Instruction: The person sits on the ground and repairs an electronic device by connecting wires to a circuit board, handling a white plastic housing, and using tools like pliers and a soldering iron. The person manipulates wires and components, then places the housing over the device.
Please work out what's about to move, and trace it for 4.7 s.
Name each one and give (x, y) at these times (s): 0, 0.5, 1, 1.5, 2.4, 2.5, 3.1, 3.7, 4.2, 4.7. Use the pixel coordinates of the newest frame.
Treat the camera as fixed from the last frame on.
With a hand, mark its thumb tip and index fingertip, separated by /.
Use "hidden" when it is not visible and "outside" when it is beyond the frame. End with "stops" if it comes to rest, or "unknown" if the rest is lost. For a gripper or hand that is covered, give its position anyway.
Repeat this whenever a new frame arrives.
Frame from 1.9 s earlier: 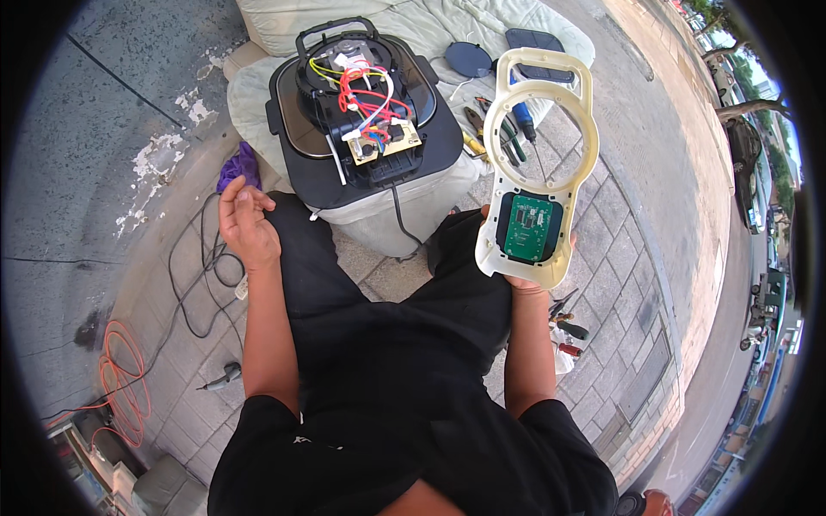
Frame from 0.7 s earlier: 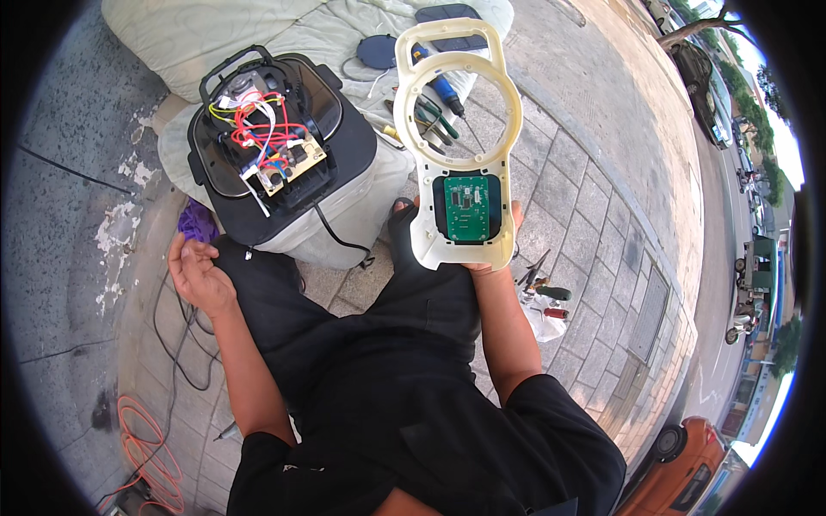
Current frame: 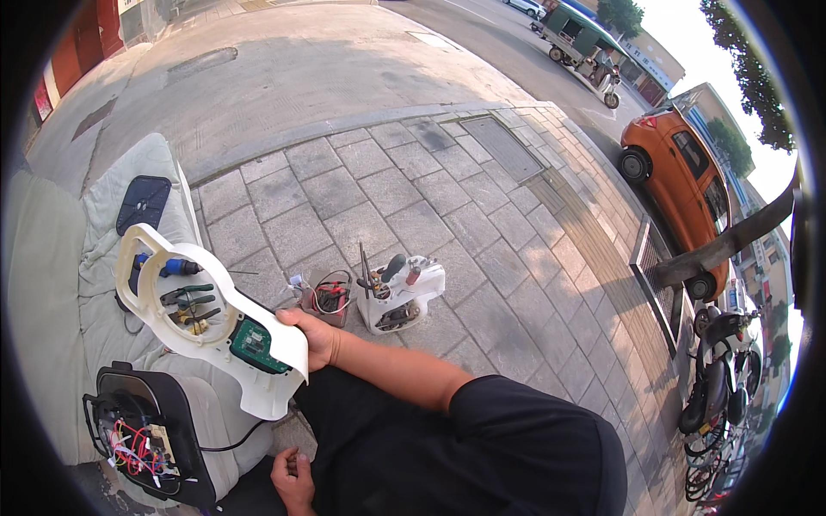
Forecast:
white plastic housing frame: (217, 329) (208, 331) (212, 321) (232, 295) (107, 387) (109, 416) (122, 460) (122, 441) (121, 439) (113, 479)
black panel with green circuit board: (257, 344) (241, 343) (240, 335) (278, 320) (137, 381) (132, 414) (133, 450) (129, 433) (128, 431) (138, 477)
left hand: (303, 456)/(296, 452) (308, 429)/(303, 438) (291, 429)/(297, 435) (311, 421)/(307, 416) (114, 493)/(109, 483) (114, 480)/(109, 473) (113, 465)/(105, 456) (116, 456)/(104, 448) (118, 456)/(105, 449) unknown
right hand: (279, 311)/(248, 331) (264, 315)/(240, 337) (264, 308)/(236, 331) (297, 283)/(258, 309) (147, 426)/(140, 359) (147, 462)/(122, 374) (156, 481)/(110, 410) (153, 467)/(110, 396) (154, 468)/(112, 394) outside/(105, 426)

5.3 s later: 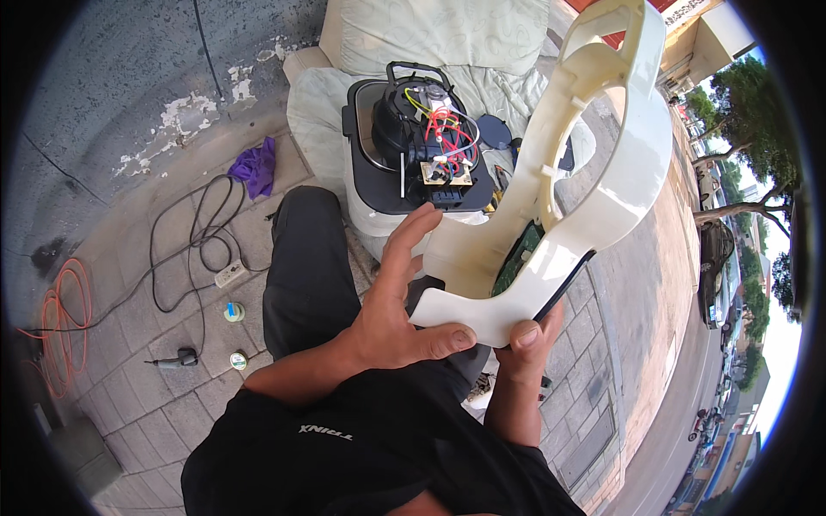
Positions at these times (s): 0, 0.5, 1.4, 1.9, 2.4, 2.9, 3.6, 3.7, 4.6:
white plastic housing frame: (574, 206) (559, 250) (479, 171) (426, 196) (422, 182) (432, 189) (377, 189) (369, 188) (327, 188)
black panel with green circuit board: (523, 258) (519, 281) (541, 273) (536, 278) (534, 280) (535, 278) (526, 270) (525, 270) (543, 223)
left hand: (469, 343)/(433, 212) (476, 349)/(443, 225) (385, 305)/(416, 202) (335, 264)/(429, 209) (328, 244)/(428, 217) (337, 248)/(433, 220) (348, 246)/(403, 212) (343, 243)/(395, 210) (327, 245)/(378, 196)
right hand: (523, 326)/(533, 241) (520, 346)/(520, 269) (581, 319)/(538, 236) (586, 317)/(521, 232) (581, 319)/(521, 236) (581, 318)/(523, 237) (579, 300)/(520, 231) (577, 299)/(520, 231) (576, 233)/(543, 203)

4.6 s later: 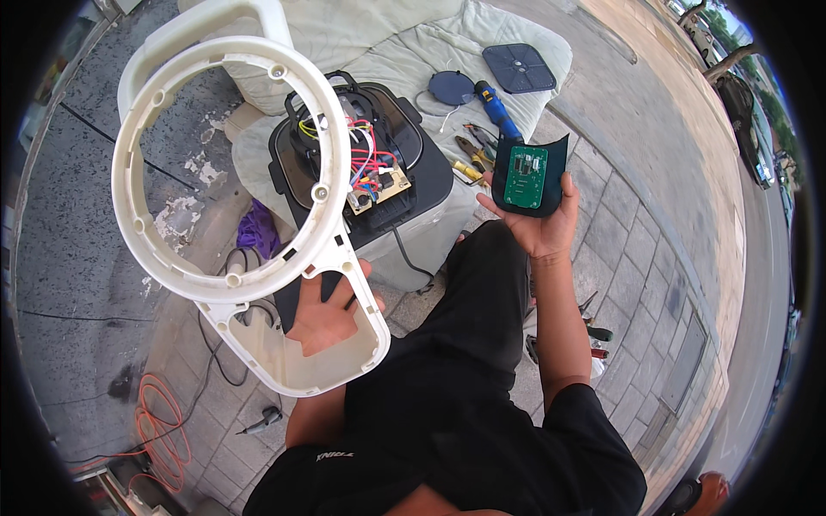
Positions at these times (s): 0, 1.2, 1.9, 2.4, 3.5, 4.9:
white plastic housing frame: (256, 277) (241, 290) (226, 294) (226, 306) (350, 220) (309, 178)
black panel with green circuit board: (528, 175) (393, 86) (382, 85) stops
left hand: (278, 326)/(309, 255) (255, 310)/(274, 241) (248, 338)/(258, 266) (247, 346)/(251, 281) (299, 301)/(371, 235) (295, 259)/(351, 213)
right hand: (569, 173)/(519, 152) (412, 70)/(423, 66) (396, 221)/(399, 210) (345, 261)/(339, 248) (403, 139)/(386, 141) (379, 190)/(371, 185)

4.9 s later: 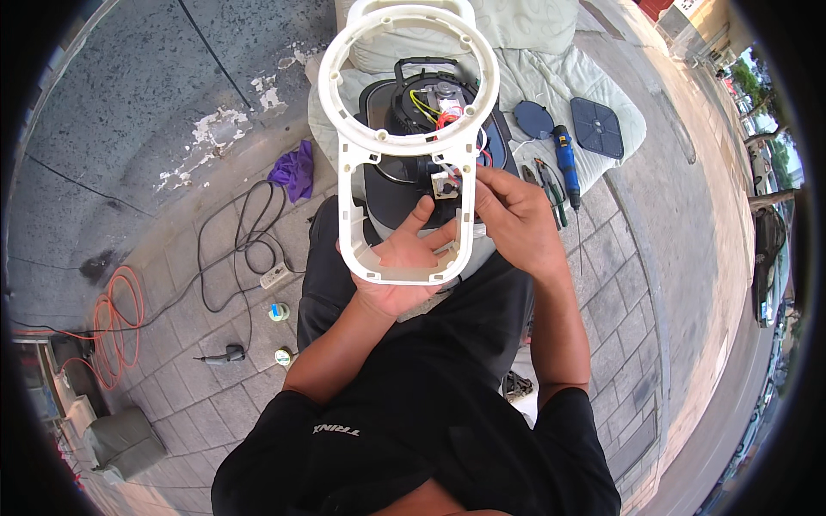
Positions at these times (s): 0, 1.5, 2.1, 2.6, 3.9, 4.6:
white plastic housing frame: (408, 146) (419, 134) (425, 127) (445, 128) (451, 127) (456, 126)
left hand: (360, 216)/(432, 196) (345, 215)/(428, 199) (356, 204)/(432, 207) (376, 202)/(446, 206) (411, 210)/(411, 206) (441, 185)/(444, 170)
right hand: (472, 188)/(462, 179) (477, 135)/(464, 134) (484, 171)/(461, 164) (493, 163)/(490, 147) (498, 150)/(496, 140) (482, 158)/(489, 160)

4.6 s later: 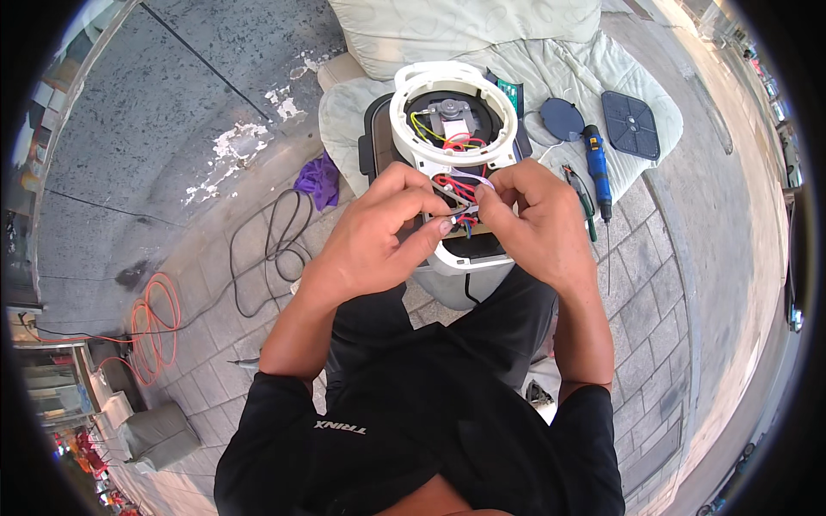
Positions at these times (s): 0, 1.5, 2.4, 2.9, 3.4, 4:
left hand: (440, 227)/(443, 210) (409, 186)/(407, 167) (403, 87)/(397, 79) (411, 90)/(402, 72) (412, 62)/(418, 68) (419, 67)/(421, 69)
right hand: (485, 196)/(495, 194) (510, 233)/(531, 202) (530, 223)/(523, 201) (503, 242)/(523, 204) (513, 236)/(530, 202) (509, 227)/(521, 203)

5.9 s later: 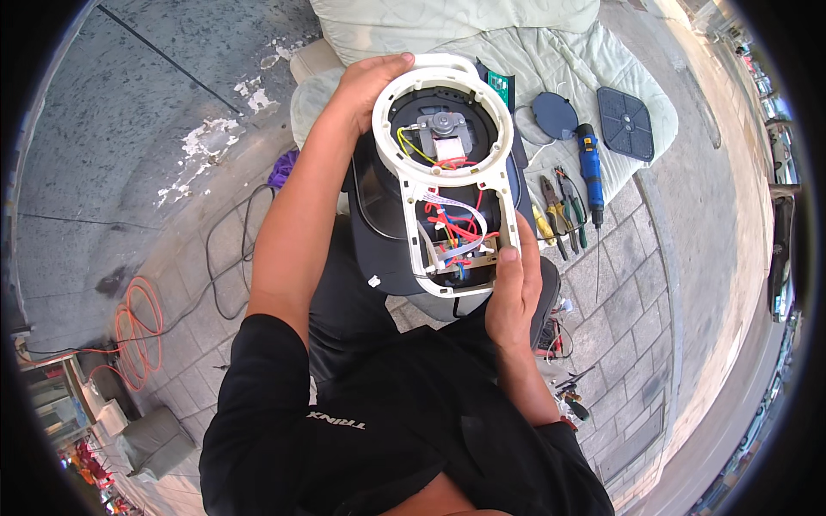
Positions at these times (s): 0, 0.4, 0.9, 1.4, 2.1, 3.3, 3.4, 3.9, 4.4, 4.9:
white plastic housing frame: (449, 177) (437, 172) (428, 174) (458, 180) (444, 167) (456, 161) (456, 160) (448, 144) stops
black appliance with exposed wiring: (439, 196) (439, 196) (434, 200) (441, 218) (432, 206) (430, 217) (428, 217) (434, 199) stops
black appliance power cord: (456, 308) (456, 308) (456, 308) hidden hidden hidden hidden hidden (539, 198) (559, 167)
left hand: (413, 57)/(414, 64) (374, 44)/(370, 57) (363, 78)/(381, 95) (313, 142)/(342, 138) (356, 299)/(355, 265) (305, 217)/(340, 204) (310, 242)/(343, 224) (377, 286)/(372, 251) (365, 289)/(369, 253) (366, 292)/(370, 253)
right hand: (511, 248)/(514, 214) (558, 270)/(560, 252) (521, 268)/(507, 254) (586, 212)/(551, 196) (501, 94)/(482, 103) (541, 206)/(522, 196) (545, 188)/(519, 178) (515, 122)/(496, 129) (515, 178)/(516, 177) (551, 146)/(553, 161)

